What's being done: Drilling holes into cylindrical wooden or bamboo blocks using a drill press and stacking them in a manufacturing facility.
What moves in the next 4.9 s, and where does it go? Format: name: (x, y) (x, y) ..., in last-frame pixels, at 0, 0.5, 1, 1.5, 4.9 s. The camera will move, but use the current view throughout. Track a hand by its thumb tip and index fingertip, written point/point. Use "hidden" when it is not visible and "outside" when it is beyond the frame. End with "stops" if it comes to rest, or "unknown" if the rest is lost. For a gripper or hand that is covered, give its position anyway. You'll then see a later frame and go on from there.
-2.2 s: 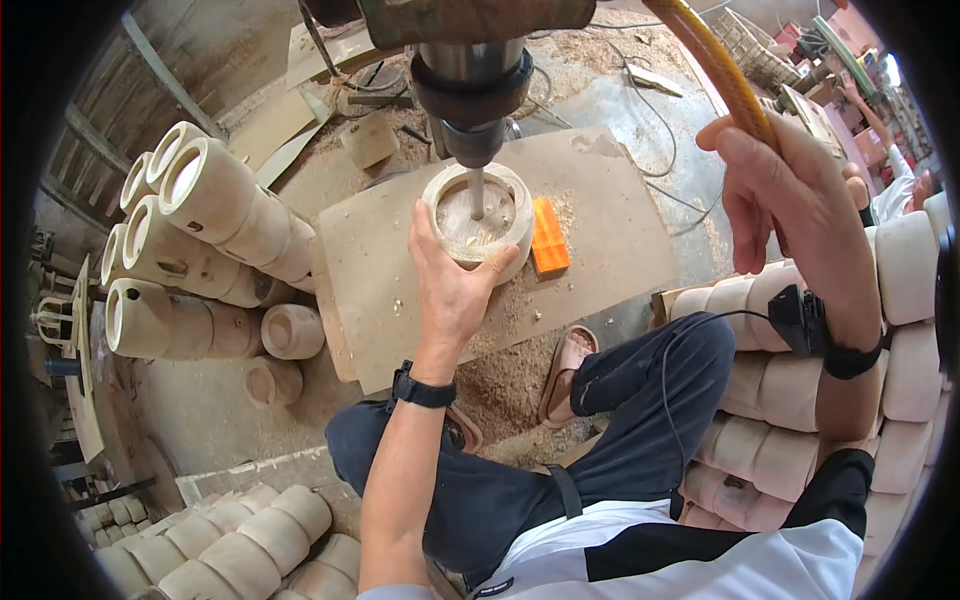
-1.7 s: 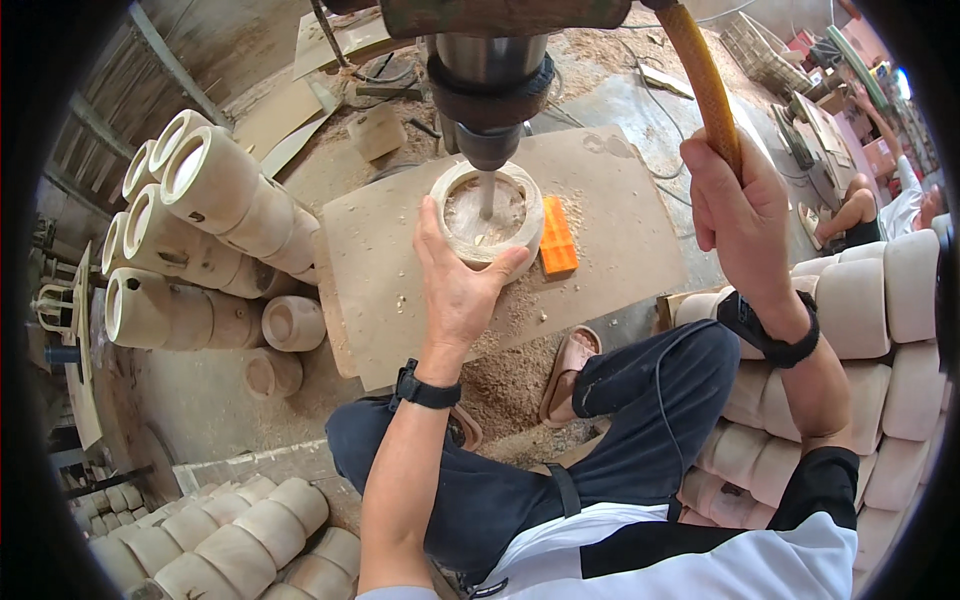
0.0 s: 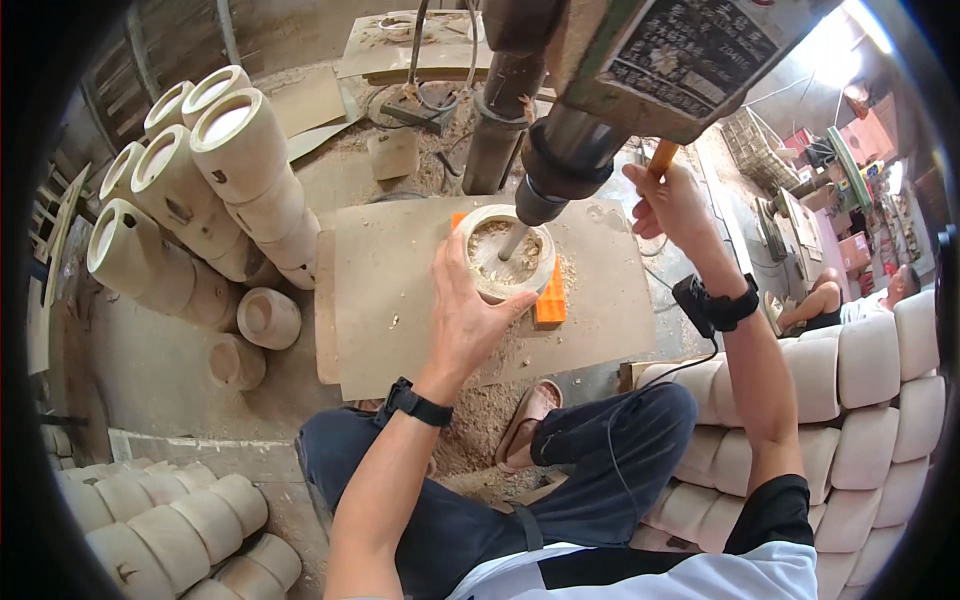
right hand: (621, 166)/(636, 189) (644, 134)/(633, 134) (688, 64)/(666, 61) (726, 19)/(708, 18) outside

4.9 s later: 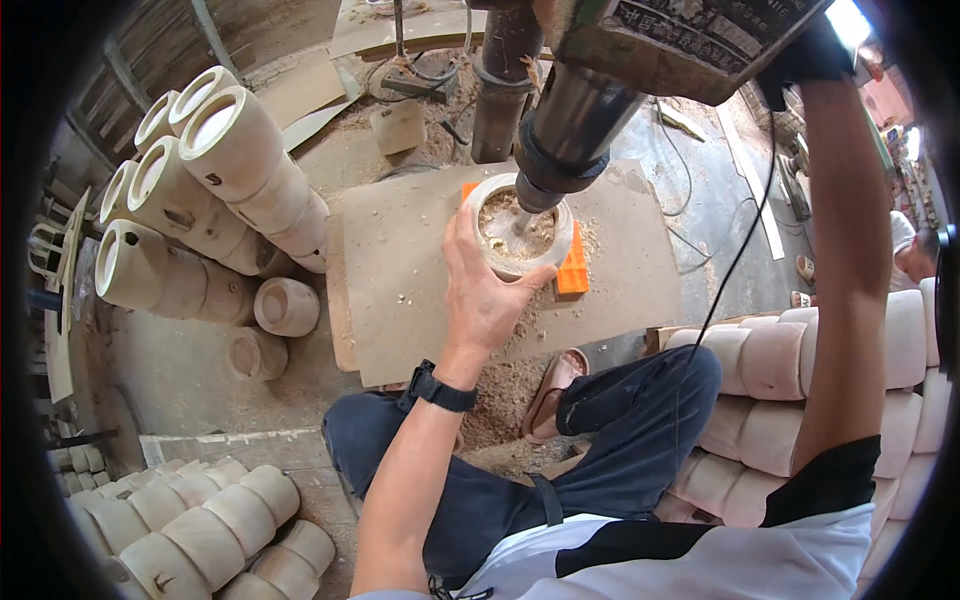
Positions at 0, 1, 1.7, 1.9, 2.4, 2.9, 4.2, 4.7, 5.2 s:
hollow cylindrical wooden block: (519, 228) (517, 228) (520, 303) (548, 426) (434, 511) outside hidden hidden hidden
left hand: (546, 272)/(467, 201) (545, 270)/(462, 201) (536, 346)/(457, 263) (488, 390)/(513, 394) (459, 545)/(364, 500) outside (312, 498)/(307, 491) (287, 341)/(254, 330) (287, 331)/(269, 321)

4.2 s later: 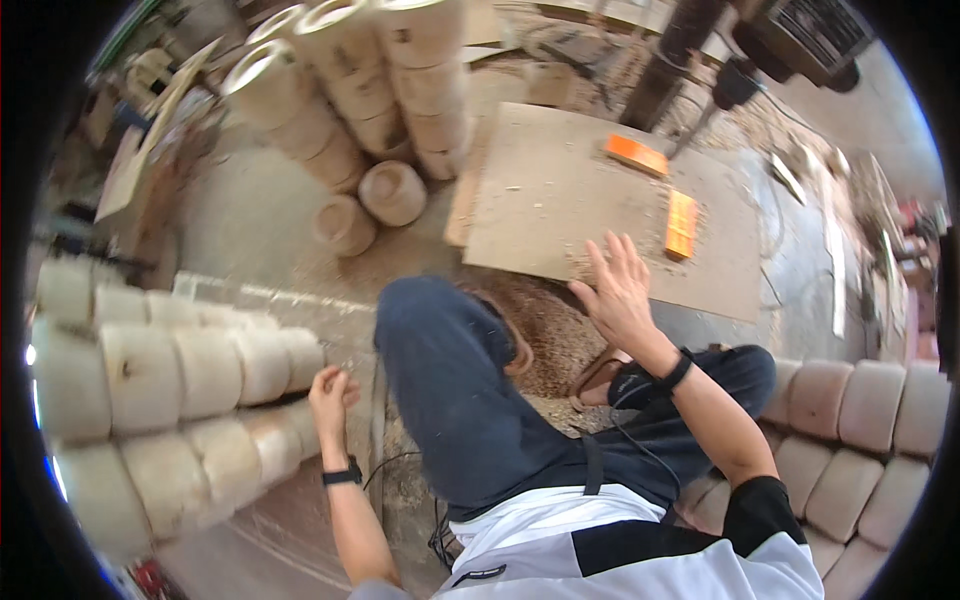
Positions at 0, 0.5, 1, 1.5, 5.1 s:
hollow cylindrical wooden block: (391, 193) (391, 193) (389, 197) (362, 218) (646, 179)
left hand: (341, 373)/(338, 367) (380, 227)/(353, 205) (383, 220)/(370, 204) (342, 236)/(325, 232) (656, 217)/(609, 128)
right hand: (577, 285)/(593, 243) (579, 329)/(584, 303) (563, 355)/(563, 347) (572, 350)/(567, 340) unknown

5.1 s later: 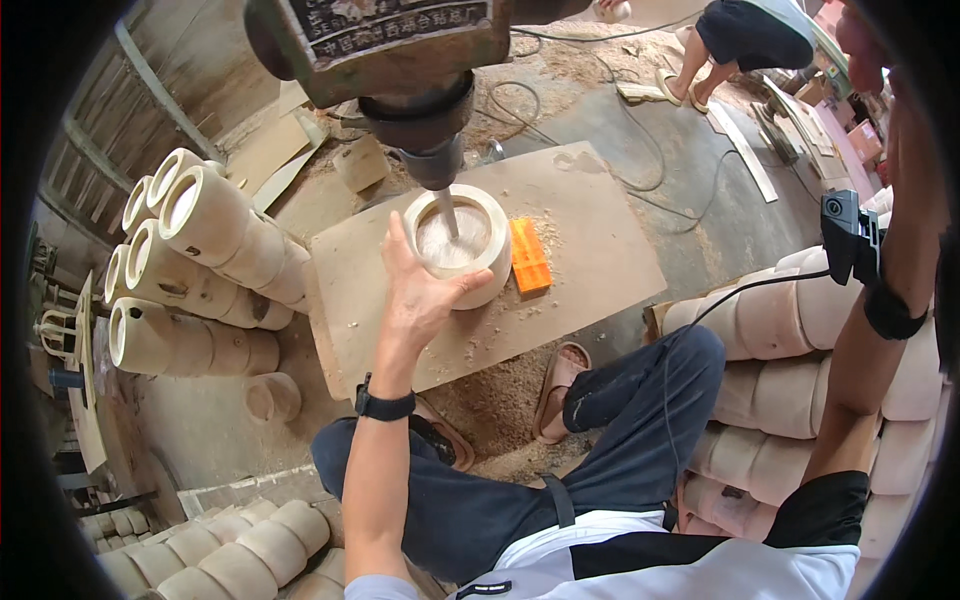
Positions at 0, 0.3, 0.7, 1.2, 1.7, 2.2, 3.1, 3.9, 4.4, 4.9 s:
orange drill press feed lever: hidden hidden (777, 58) (686, 89) (615, 99) (578, 65) hidden hidden (616, 104) hidden

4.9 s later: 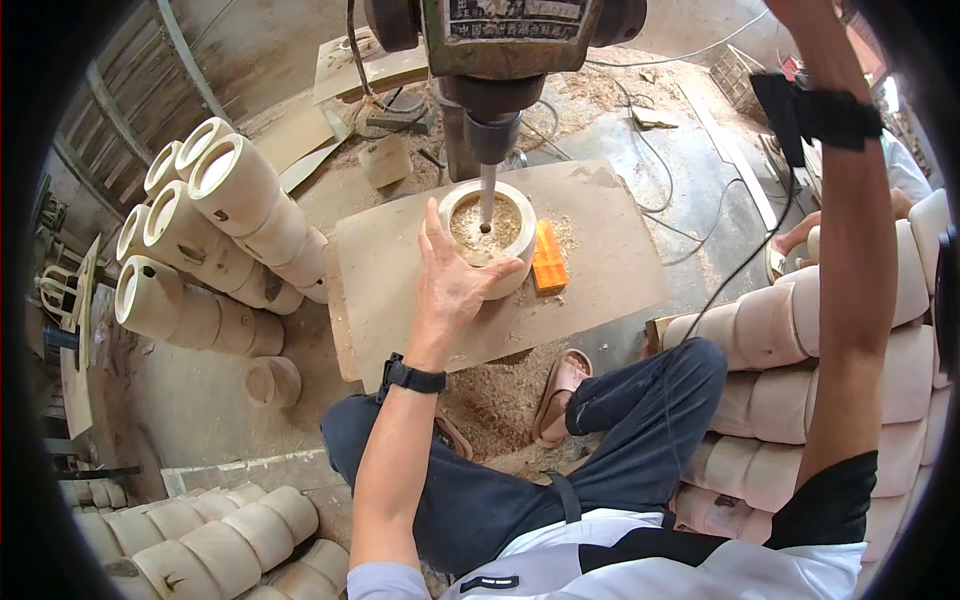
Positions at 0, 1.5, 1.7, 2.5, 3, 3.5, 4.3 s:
hollow cylindrical wooden block: (487, 237) outside outside outside outside outside hidden
left hand: (497, 274)/(406, 217) (427, 590)/(353, 599) outside outside outside (350, 492)/(347, 490) (267, 413)/(260, 408)

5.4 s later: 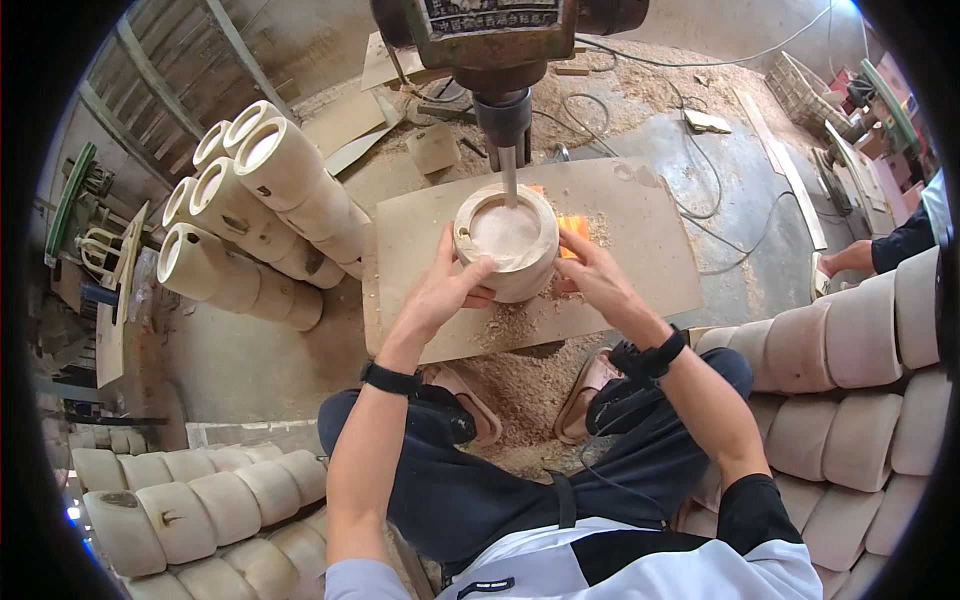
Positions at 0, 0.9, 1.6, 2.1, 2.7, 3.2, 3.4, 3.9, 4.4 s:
hollow cylindrical wooden block: (507, 242) (515, 223) stops
orange drill press feed lever: hidden hidden hidden hidden (791, 91) (791, 83) (768, 91) (731, 116) (681, 121)
left hand: (496, 261)/(459, 225) (543, 270)/(462, 202) (545, 254)/(460, 203) (537, 256)/(458, 202) stops

